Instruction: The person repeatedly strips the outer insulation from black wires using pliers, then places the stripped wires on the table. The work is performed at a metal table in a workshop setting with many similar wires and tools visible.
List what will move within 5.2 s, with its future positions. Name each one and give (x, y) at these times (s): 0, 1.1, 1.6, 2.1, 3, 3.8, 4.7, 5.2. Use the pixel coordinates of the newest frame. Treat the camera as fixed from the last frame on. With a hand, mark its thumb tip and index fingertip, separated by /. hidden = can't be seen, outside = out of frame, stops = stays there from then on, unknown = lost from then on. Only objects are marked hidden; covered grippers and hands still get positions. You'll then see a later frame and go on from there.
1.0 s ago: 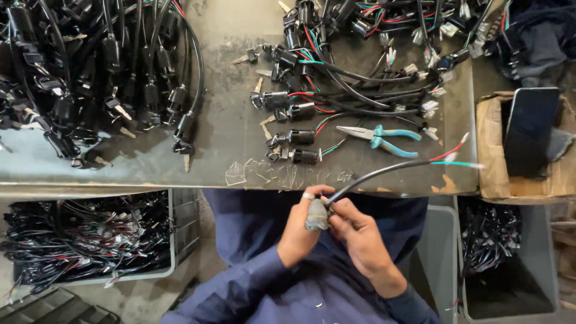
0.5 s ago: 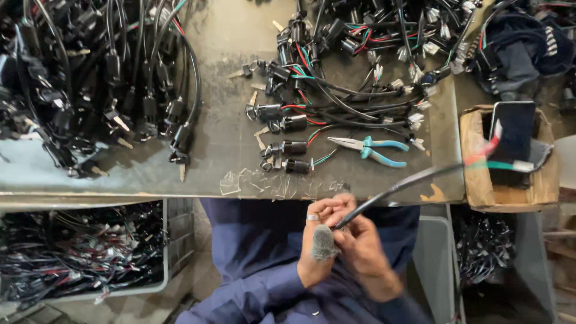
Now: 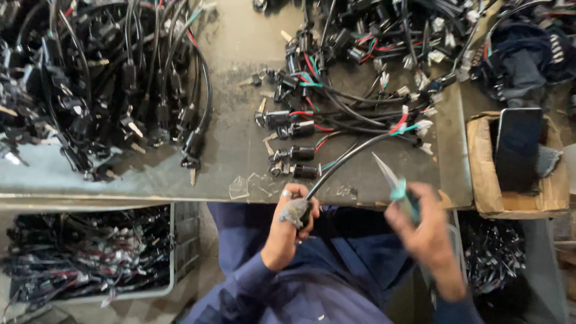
black ignition switch with sleeved cable: (335, 166) (345, 171) (345, 179) (348, 180) (350, 177) (338, 172) (344, 141) (354, 157)
blue-handled needle-nose pliers: (399, 191) (355, 221) (350, 229) (347, 235) (337, 233) (342, 228) (386, 137) (386, 137)
left hand: (302, 194)/(309, 195) (326, 223)/(325, 206) (320, 227)/(316, 210) (313, 223)/(311, 206) (312, 231)/(313, 205) (308, 232)/(306, 190) (323, 194)/(327, 167) (328, 219)/(333, 210)
right hand: (379, 209)/(393, 190) (363, 232)/(353, 210) (358, 240)/(346, 219) (346, 243)/(348, 232) (334, 246)/(332, 230) (342, 241)/(343, 226) (380, 159)/(347, 146) (403, 74)/(399, 82)

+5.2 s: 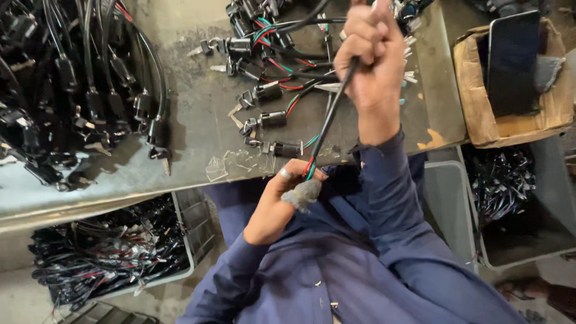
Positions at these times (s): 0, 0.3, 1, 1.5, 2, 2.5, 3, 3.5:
black ignition switch with sleeved cable: (329, 117) (347, 164) (378, 142) (385, 157) (365, 145) (341, 148) (379, 161) (367, 151)
left hand: (315, 188)/(319, 178) (327, 206)/(328, 186) (326, 201)/(326, 191) (323, 193)/(321, 167) (328, 187)/(319, 165) (314, 189)/(317, 169) (344, 186)/(347, 165) (336, 185)/(337, 161)
right hand: (369, 6)/(365, 18) (399, 75)/(375, 113) (385, 153)/(361, 157) (336, 183)/(337, 172) (336, 183)/(333, 166) (322, 210)/(315, 186) (360, 203)/(341, 190) (346, 188)/(342, 177)

